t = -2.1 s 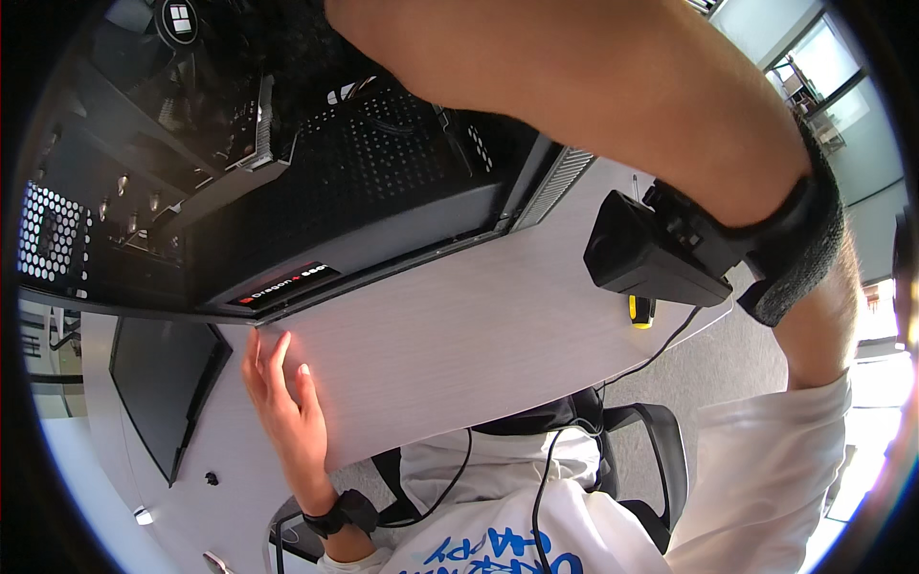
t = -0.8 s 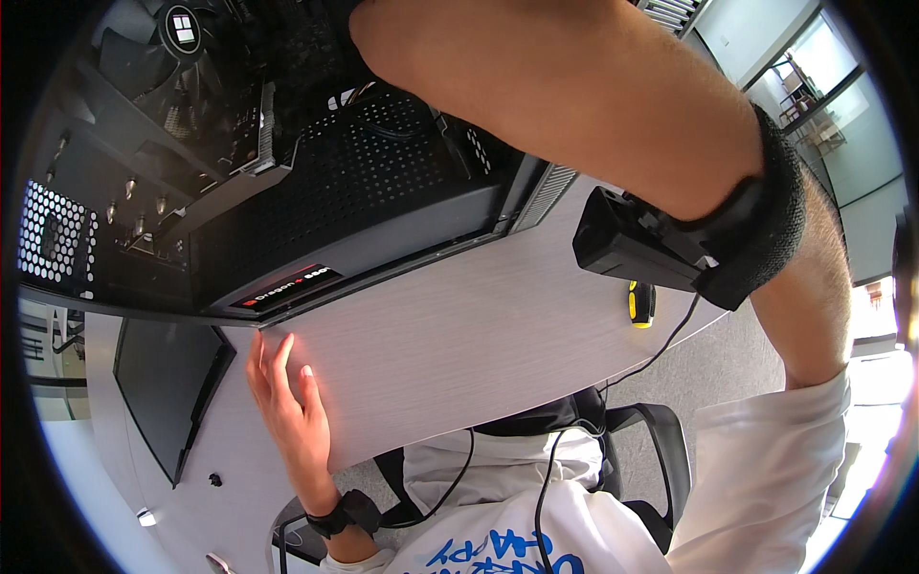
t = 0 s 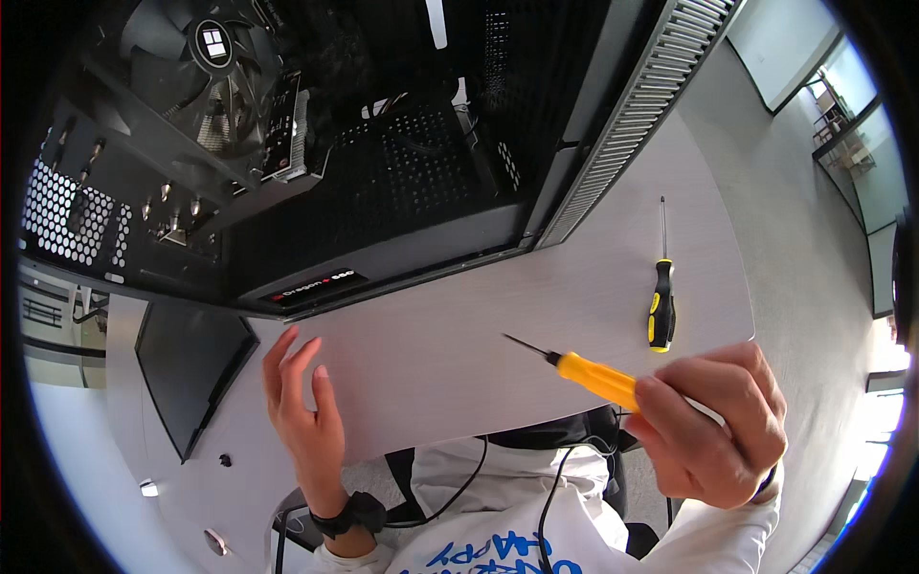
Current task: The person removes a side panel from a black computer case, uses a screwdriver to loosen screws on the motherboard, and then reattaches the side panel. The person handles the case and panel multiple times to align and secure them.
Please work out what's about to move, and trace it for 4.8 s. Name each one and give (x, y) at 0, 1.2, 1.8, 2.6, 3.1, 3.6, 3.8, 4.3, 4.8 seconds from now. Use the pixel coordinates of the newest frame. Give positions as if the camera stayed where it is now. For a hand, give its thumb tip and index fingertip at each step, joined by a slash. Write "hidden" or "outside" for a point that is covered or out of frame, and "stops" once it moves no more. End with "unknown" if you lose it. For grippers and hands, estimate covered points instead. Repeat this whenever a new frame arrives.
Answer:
small yellow screwdriver: (592, 376) (652, 383) (650, 385) (589, 416) (578, 399) (710, 272) (722, 234) (690, 257) (687, 256)
left hand: (322, 369)/(323, 344) (477, 163)/(474, 155) (478, 158)/(471, 157) (518, 435)/(499, 417) (515, 437)/(495, 430) (282, 444)/(258, 419) (179, 453)/(156, 441) (180, 430)/(165, 438) (182, 431)/(168, 434)
right hand: (627, 407)/(639, 388) (682, 393)/(688, 384) (682, 392)/(682, 384) (615, 415)/(628, 395) (595, 413)/(592, 386) (716, 299)/(709, 264) (724, 247)/(716, 225) (683, 262)/(681, 241) (682, 278)/(683, 234)

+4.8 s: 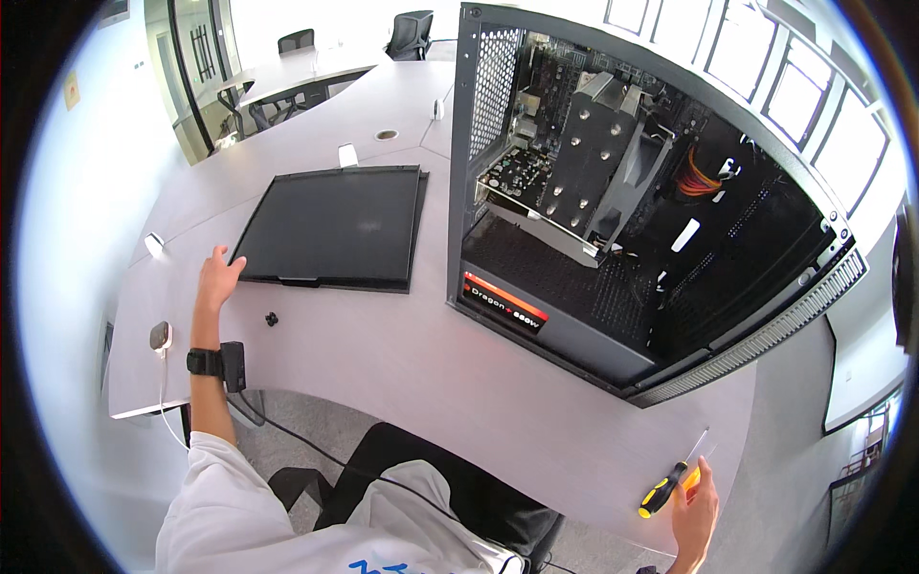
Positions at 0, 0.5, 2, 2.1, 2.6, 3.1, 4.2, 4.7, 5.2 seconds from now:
plain black side panel: (333, 225) (331, 226) (325, 206) (328, 199) (258, 185) (89, 288) (140, 244) (132, 268) (146, 269)
black side panel with white label: hidden hidden (331, 253) (331, 253) (331, 253) (331, 253) (331, 253) (323, 229) (322, 233)
left hand: (239, 259)/(224, 246) (227, 265)/(225, 257) (220, 235)/(212, 224) (223, 232)/(217, 228) (172, 211)/(174, 198) (68, 318)/(66, 316) (83, 330)/(84, 326) (109, 338)/(107, 346) (118, 334)/(117, 343)
right hand: (680, 490)/(701, 460) (690, 480)/(710, 451) (647, 497)/(665, 469) (641, 496)/(653, 468) (533, 462)/(499, 433) (275, 356)/(228, 274) (370, 302)/(363, 266) (376, 285)/(371, 279) (377, 283)/(367, 273)

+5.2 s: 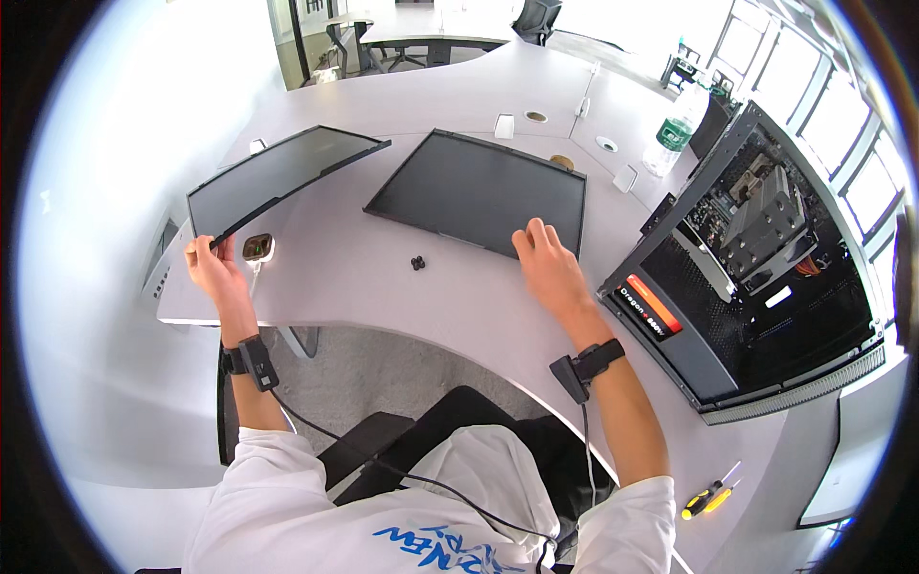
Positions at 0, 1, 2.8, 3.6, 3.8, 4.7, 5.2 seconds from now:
plain black side panel: (280, 172) (286, 181) (306, 186) stops
black side panel with white label: (485, 194) (540, 91) (634, 193) (593, 298) (640, 309) (780, 525) (768, 507)
left hand: (206, 234)/(202, 243) (241, 233)/(231, 243) (443, 177)/(460, 168) (448, 193)/(463, 179) (483, 213)/(498, 200) (676, 161)/(677, 134) (678, 244)/(703, 159)
right hand: (529, 256)/(524, 245) (645, 261)/(666, 265) (634, 435)/(662, 440) (563, 467)/(589, 455) (602, 483)/(627, 480) outside outside

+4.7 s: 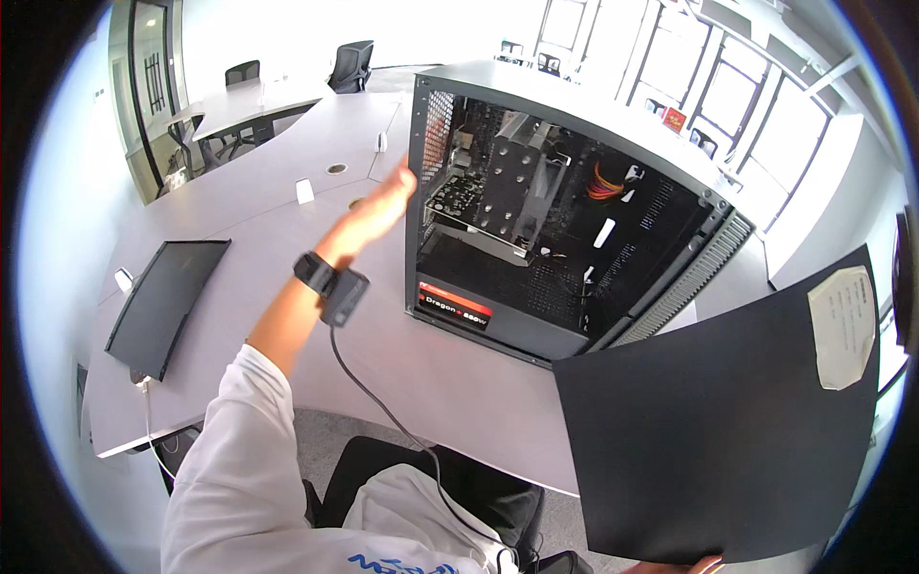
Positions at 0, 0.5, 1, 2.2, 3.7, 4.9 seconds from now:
black computer case: (560, 215) (560, 211) (547, 245) (568, 306) (647, 270) (664, 158)
black side panel with white label: (725, 438) (707, 427) (726, 490) (730, 481) (700, 455) (597, 308)
left hand: (414, 166)/(430, 137) (444, 237)/(441, 150) (507, 346)/(471, 246) (618, 333)/(678, 200) (593, 198)/(595, 164) (517, 214)/(529, 181)
right hand: (711, 549)/(719, 540) (714, 530)/(699, 538) outside outside outside/(699, 563) (645, 462)/(654, 452)

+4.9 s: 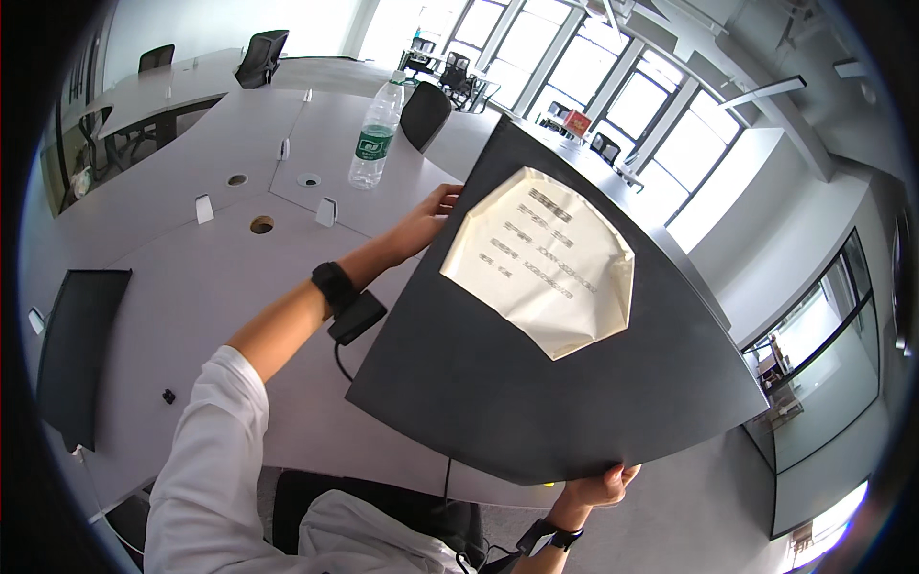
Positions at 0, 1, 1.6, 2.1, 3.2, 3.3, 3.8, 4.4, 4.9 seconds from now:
black computer case: (610, 179) (474, 143) (474, 119) (490, 238) (443, 220) (425, 213) (436, 154) stops
black side panel with white label: (546, 330) (470, 301) (497, 285) (635, 369) (596, 312) (593, 305) (590, 276) (569, 296) (572, 295)
left hand: (456, 233)/(466, 197) (357, 277)/(345, 224) (373, 238)/(347, 184) (364, 301)/(340, 234) (353, 330)/(338, 257) (354, 332)/(331, 258) (371, 326)/(337, 255) (380, 308)/(344, 255) (383, 310)/(344, 255)
right hand: (614, 468)/(618, 457) (605, 387)/(598, 357) (606, 362)/(604, 328) (719, 438)/(715, 420) (673, 439)/(685, 419) (669, 436)/(682, 414) (675, 428)/(688, 404) (646, 432)/(666, 404) (647, 425)/(670, 395)

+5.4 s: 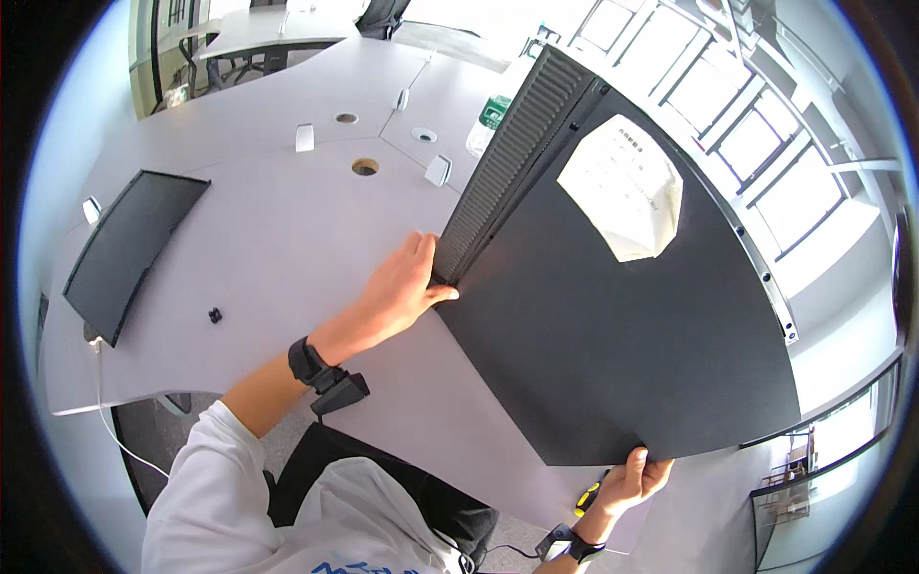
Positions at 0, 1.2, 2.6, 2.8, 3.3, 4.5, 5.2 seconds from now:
black side panel with white label: (617, 301) (607, 301) (640, 305) (630, 309) (635, 302) (630, 284) (636, 281)
left hand: (452, 291)/(432, 242) (496, 178)/(488, 107) (572, 154)/(615, 79) (580, 155)/(618, 83) (592, 145)/(623, 98) (592, 128)/(622, 67) (583, 130)/(619, 78)
right hand: (637, 450)/(663, 428) (634, 421)/(638, 417) (648, 438)/(661, 417) (644, 448)/(662, 427) (646, 452)/(664, 434) (650, 432)/(668, 414) (656, 427)/(669, 409)

